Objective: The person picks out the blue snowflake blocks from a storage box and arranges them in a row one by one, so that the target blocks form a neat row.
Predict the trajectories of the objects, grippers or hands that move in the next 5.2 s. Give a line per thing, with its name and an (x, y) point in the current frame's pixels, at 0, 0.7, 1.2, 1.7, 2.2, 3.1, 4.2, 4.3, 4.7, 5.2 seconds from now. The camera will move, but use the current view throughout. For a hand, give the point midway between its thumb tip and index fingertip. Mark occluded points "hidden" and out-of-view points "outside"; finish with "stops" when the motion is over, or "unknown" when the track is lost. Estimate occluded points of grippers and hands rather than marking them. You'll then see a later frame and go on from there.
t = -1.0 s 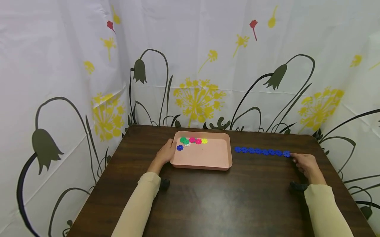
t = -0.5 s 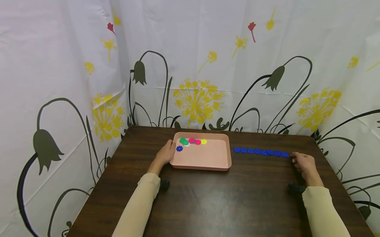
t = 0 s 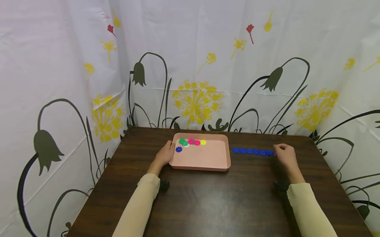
blue snowflake block: (179, 149) (179, 149) (179, 149) (179, 149) (179, 149) (178, 150) (179, 152) (178, 152) (183, 153) (189, 151)
right hand: (265, 146) (213, 142) (192, 147) (178, 146) (174, 146) (172, 150) (174, 152) (174, 151) (179, 153) (185, 151)

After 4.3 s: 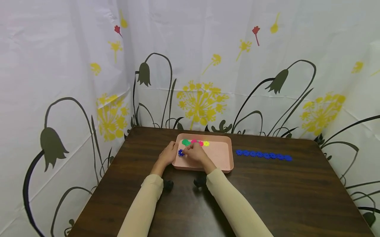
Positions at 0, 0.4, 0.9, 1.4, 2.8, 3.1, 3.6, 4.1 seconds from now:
blue snowflake block: (181, 153) (186, 154) (192, 152) (203, 148) (259, 150) (274, 150) (295, 154) (295, 159)
right hand: (177, 152) (182, 154) (188, 151) (199, 149) (254, 152) (268, 152) (287, 156) (289, 161)

